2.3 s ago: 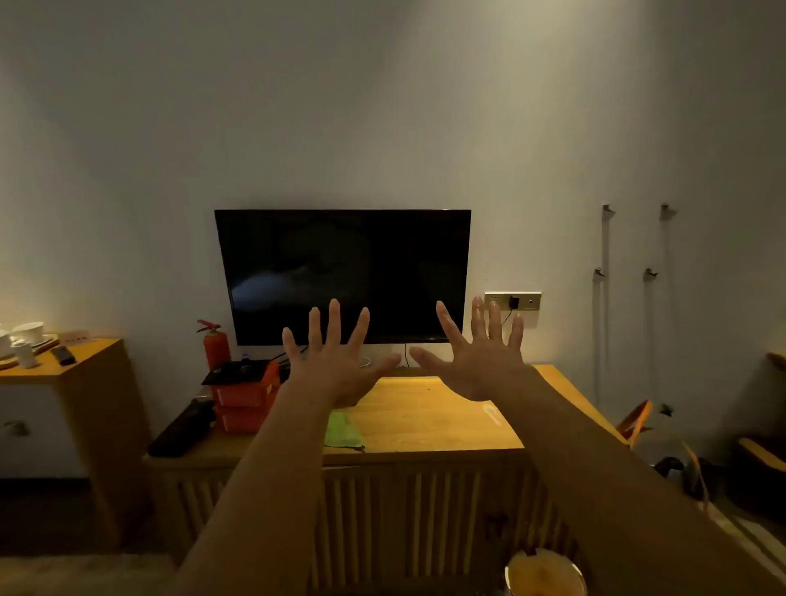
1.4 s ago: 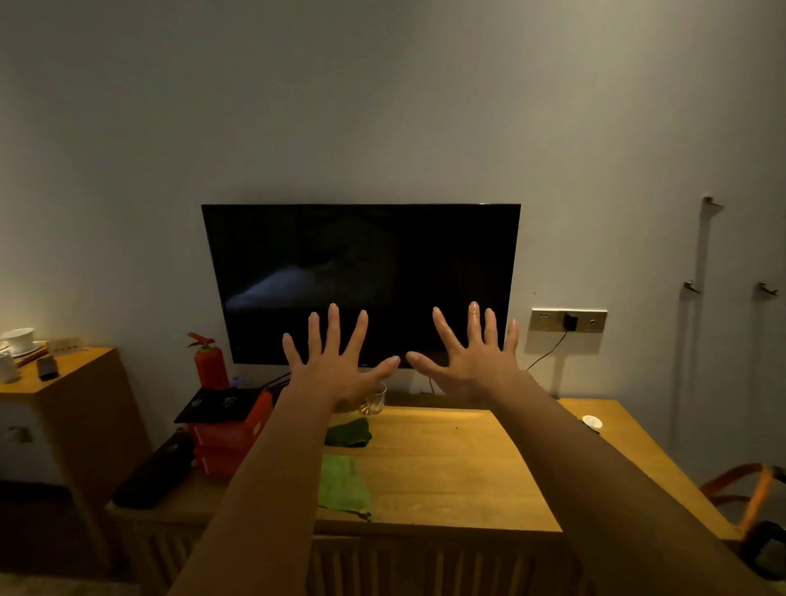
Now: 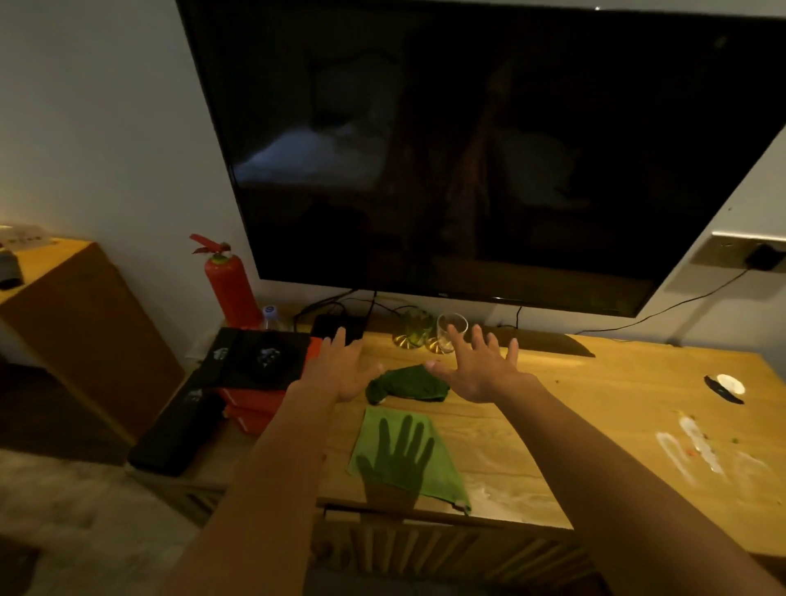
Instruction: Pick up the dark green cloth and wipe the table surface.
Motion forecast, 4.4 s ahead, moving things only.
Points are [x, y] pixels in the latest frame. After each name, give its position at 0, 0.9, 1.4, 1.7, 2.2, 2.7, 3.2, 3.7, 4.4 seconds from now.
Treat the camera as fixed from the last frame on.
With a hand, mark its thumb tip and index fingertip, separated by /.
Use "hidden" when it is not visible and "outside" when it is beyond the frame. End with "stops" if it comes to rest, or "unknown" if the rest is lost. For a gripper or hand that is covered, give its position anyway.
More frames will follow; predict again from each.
dark green cloth: [409, 385] [402, 382] [399, 379] [404, 383] [410, 364] [475, 337] [644, 400] [767, 484] [675, 386]
left hand: [382, 364]/[361, 335] [378, 377]/[367, 381] [378, 362]/[374, 364] [390, 408]/[391, 385] [385, 364]/[391, 352] [444, 325]/[451, 318] [608, 384]/[620, 378] [727, 470]/[739, 460] [653, 381]/[657, 377]
right hand: [428, 360]/[449, 323] [420, 382]/[419, 373] [421, 387]/[417, 369] [426, 396]/[428, 382] [435, 357]/[431, 349] [503, 338]/[500, 331] [695, 413]/[691, 402] outside [722, 390]/[716, 382]

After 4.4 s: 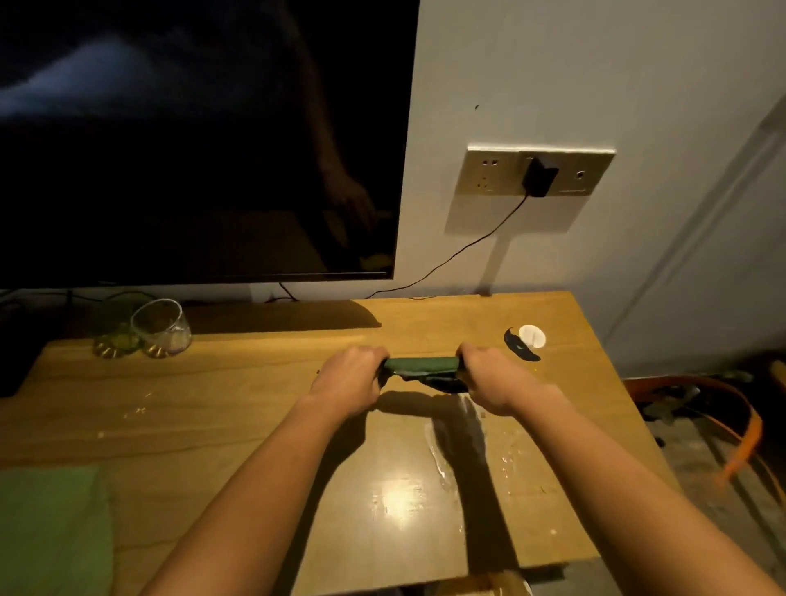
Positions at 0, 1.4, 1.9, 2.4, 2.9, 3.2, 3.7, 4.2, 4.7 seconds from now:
dark green cloth: [422, 371] [409, 374] [422, 410] [436, 448] [460, 496] [480, 531] [513, 581] outside outside
left hand: [381, 375]/[389, 368] [379, 391]/[387, 371] [392, 429]/[400, 406] [409, 473]/[418, 444] [431, 521]/[440, 488] [453, 557]/[460, 522] outside/[497, 577] outside outside
right hand: [466, 374]/[463, 363] [448, 386]/[434, 376] [457, 421]/[442, 409] [471, 458]/[452, 439] [499, 515]/[476, 490] [518, 555]/[495, 524] outside/[525, 582] outside outside

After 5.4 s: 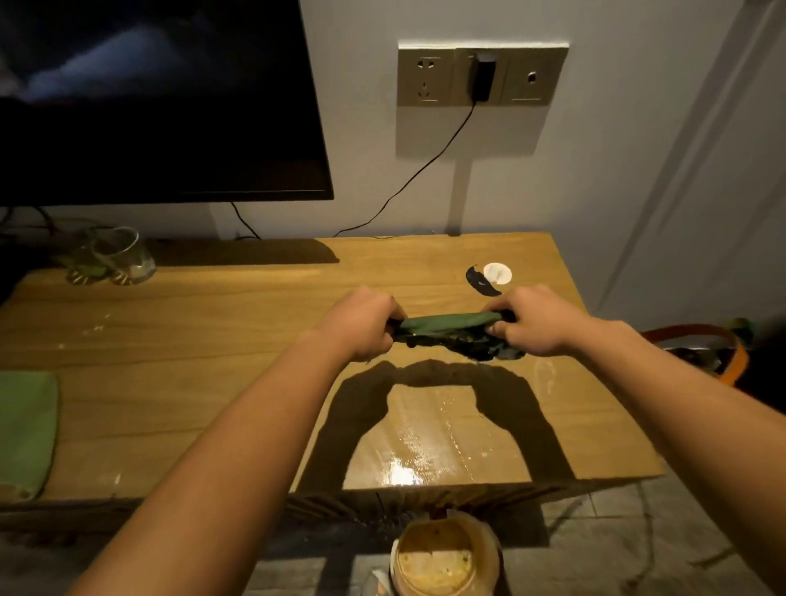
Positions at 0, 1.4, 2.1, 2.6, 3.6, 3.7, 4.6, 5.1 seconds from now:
dark green cloth: [452, 332] [413, 293] [432, 353] [445, 393] [464, 468] [465, 473] [459, 502] [470, 529]
left hand: [388, 333]/[408, 315] [380, 306]/[394, 291] [396, 371]/[412, 348] [408, 412]/[424, 387] [421, 498]/[445, 460] [425, 501]/[447, 465] [428, 527]/[448, 491] [426, 557]/[444, 526]
right hand: [490, 322]/[478, 320] [450, 301]/[443, 288] [473, 360]/[463, 343] [488, 403]/[476, 383] [509, 480]/[492, 456] [510, 486]/[491, 464] [508, 539]/[490, 500] [507, 544]/[495, 519]

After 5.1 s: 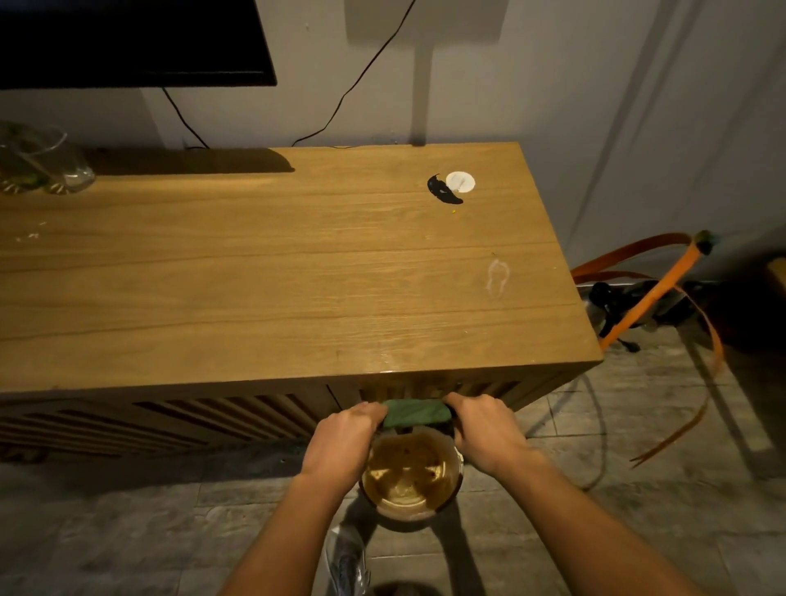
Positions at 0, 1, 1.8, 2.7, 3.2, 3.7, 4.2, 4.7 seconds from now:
dark green cloth: [415, 413] [420, 312] [480, 175] [470, 189] [478, 218] [486, 264] [473, 321] [433, 394]
left hand: [371, 437]/[390, 411] [351, 296]/[379, 300] [436, 164]/[454, 166] [447, 190]/[444, 184] [452, 217]/[449, 211] [451, 259]/[459, 250] [436, 314]/[450, 301] [400, 380]/[419, 368]
right hand: [450, 426]/[441, 406] [474, 302]/[478, 308] [512, 167]/[516, 175] [502, 196]/[496, 187] [511, 225]/[504, 216] [519, 278]/[514, 264] [509, 346]/[502, 322] [472, 426]/[454, 386]

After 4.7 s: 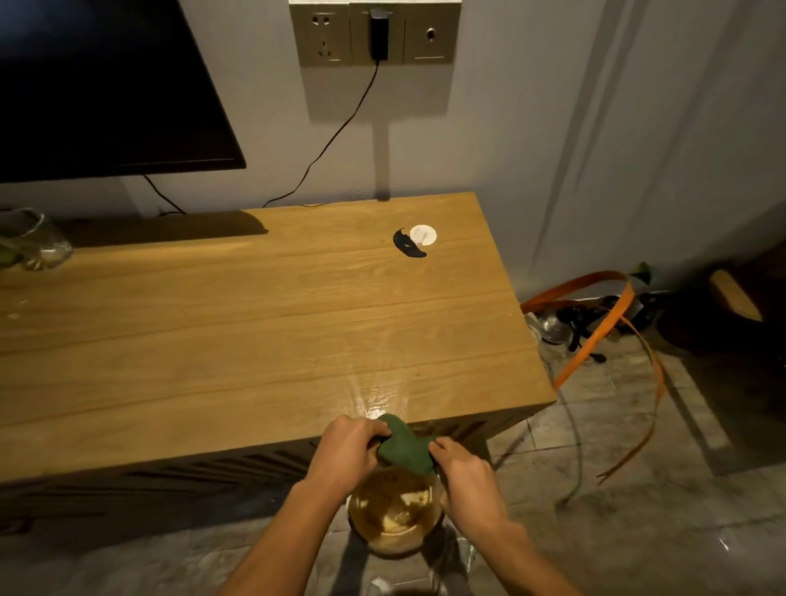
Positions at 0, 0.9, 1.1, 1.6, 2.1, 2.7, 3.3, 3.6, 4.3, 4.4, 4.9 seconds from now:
dark green cloth: [405, 447] [477, 283] [480, 249] [471, 243] [484, 299] [436, 437] [406, 495] [420, 478] [140, 521] [49, 517] outside
left hand: [374, 439]/[392, 424] [442, 277]/[452, 273] [445, 240]/[456, 236] [444, 239]/[447, 234] [456, 296]/[460, 288] [399, 444]/[411, 428] [358, 502]/[374, 481] [369, 479]/[384, 458] [9, 569]/[55, 527] outside outside
right hand: [442, 475]/[425, 437] [511, 279]/[501, 269] [511, 244]/[502, 236] [502, 243]/[489, 236] [525, 313]/[507, 296] [478, 468]/[470, 434] [457, 518]/[441, 479] [471, 491]/[453, 457] [196, 484]/[179, 474] [104, 480]/[92, 476] outside

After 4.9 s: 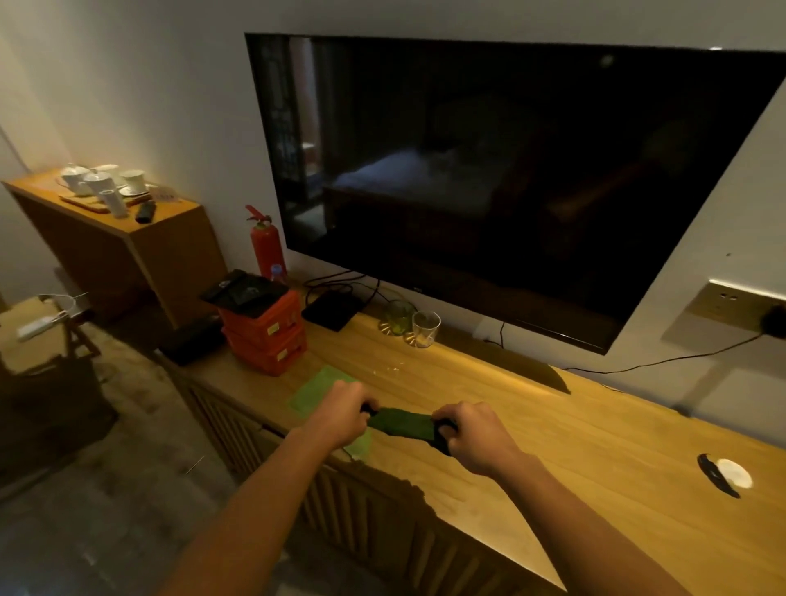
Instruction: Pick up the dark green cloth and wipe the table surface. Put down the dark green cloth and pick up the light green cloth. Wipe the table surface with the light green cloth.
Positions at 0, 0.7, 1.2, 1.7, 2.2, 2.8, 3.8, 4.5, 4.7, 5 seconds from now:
dark green cloth: [405, 425] [392, 355] [373, 357] stops
light green cloth: [322, 396] [322, 396] [322, 396] [339, 412] [329, 429] [316, 479] [514, 564] [496, 528] [500, 528] [506, 520]
left hand: [367, 411]/[379, 403] [364, 355]/[376, 349] [342, 357]/[355, 350] [339, 393]/[343, 372] [303, 456]/[323, 410] [294, 466]/[317, 462] [481, 530]/[501, 532] [495, 509]/[495, 489] [497, 511]/[500, 484] [506, 499]/[505, 475]
right hand: [444, 425]/[428, 419] [412, 365]/[408, 353] [380, 387]/[382, 372] [352, 388]/[370, 368] [310, 462]/[337, 426] [325, 496]/[332, 484] [541, 595]/[541, 570] [517, 522]/[530, 508] [507, 520]/[528, 502] [510, 509]/[530, 494]

